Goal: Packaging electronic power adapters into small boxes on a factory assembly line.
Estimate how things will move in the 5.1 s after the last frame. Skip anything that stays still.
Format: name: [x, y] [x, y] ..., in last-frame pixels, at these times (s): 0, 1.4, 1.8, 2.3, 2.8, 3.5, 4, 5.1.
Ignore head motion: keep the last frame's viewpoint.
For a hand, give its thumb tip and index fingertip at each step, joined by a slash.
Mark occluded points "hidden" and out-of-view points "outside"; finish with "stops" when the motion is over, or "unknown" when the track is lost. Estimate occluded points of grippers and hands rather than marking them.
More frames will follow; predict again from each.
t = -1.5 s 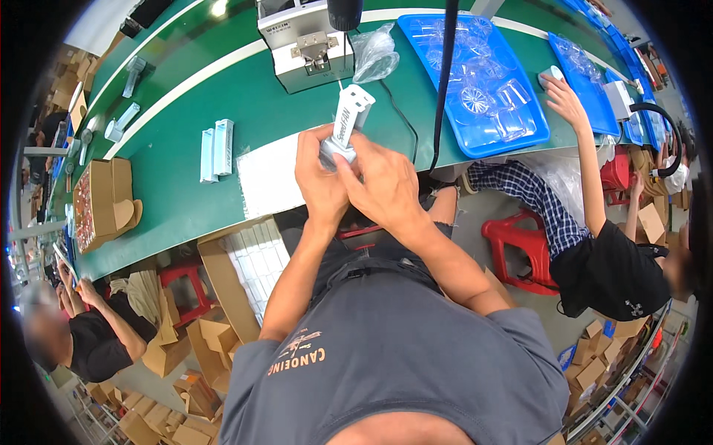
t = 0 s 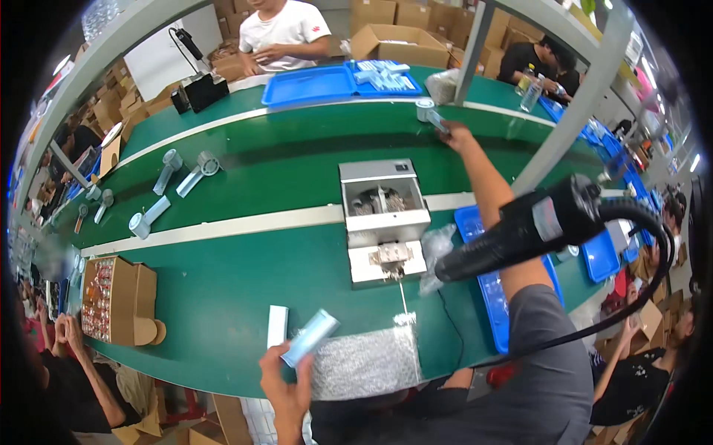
light blue fan handle: [310, 338] [370, 327] [362, 315] [416, 336] [422, 357] [417, 364] [416, 332] [463, 392]
round light blue fan head: [567, 253] [409, 363] [388, 339] [398, 348] [397, 352] [400, 358] [402, 346] [417, 423]
left hand: [310, 361]/[293, 355] [361, 316]/[360, 298] [357, 300]/[355, 285] [402, 331]/[390, 310] [415, 353]/[395, 322] [417, 358]/[404, 325] [414, 346]/[399, 319] [416, 410]/[417, 377]
right hand: [439, 118]/[440, 118] [407, 387]/[411, 358] [397, 330]/[392, 324] [409, 322]/[412, 300] [408, 349]/[410, 321] [412, 352]/[409, 329] [427, 358]/[422, 345] [499, 365]/[472, 349]

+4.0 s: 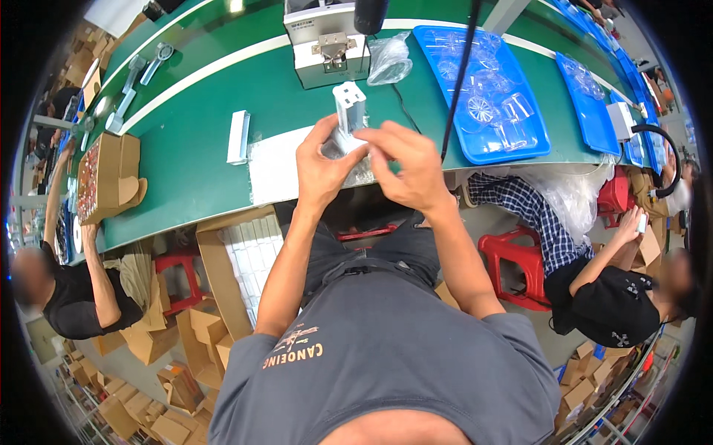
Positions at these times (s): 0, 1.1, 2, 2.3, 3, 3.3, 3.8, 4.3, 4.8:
light blue fan handle: [350, 109] [392, 157] outside outside outside outside outside hidden hidden
round light blue fan head: [348, 141] [338, 196] outside outside outside outside outside hidden hidden
light blue fan handle: [238, 137] [238, 137] [238, 137] [238, 137] [238, 137] [238, 137] [228, 140] [259, 153] [268, 121]
round light blue fan head: hidden [557, 97] [557, 97] [557, 97] [557, 97] [557, 97] [557, 97] [553, 91] [370, 172]
left hand: [366, 148]/[348, 118] [356, 205]/[357, 166] [293, 174]/[289, 179] [294, 176]/[290, 179] [295, 160]/[291, 165] [284, 161]/[281, 163] [234, 146]/[222, 142] [263, 164]/[264, 145] [281, 123]/[282, 114]
right hand: [374, 151]/[363, 132] [445, 139]/[415, 128] outside outside unknown

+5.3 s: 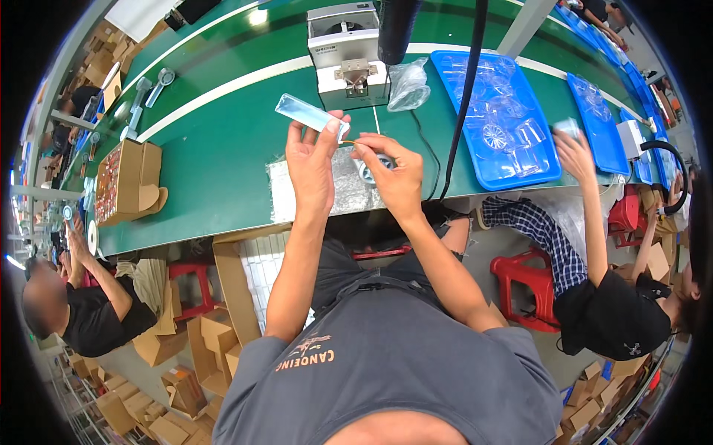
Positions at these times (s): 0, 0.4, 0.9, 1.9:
light blue fan handle: [311, 117] [317, 117] [383, 141] [387, 141]
left hand: [334, 124]/[319, 111] [353, 126]/[321, 107] [385, 165]/[362, 127] [406, 172]/[383, 145]
right hand: [359, 149]/[359, 144] [367, 151]/[367, 146] [375, 155]/[382, 124] [400, 173]/[403, 147]

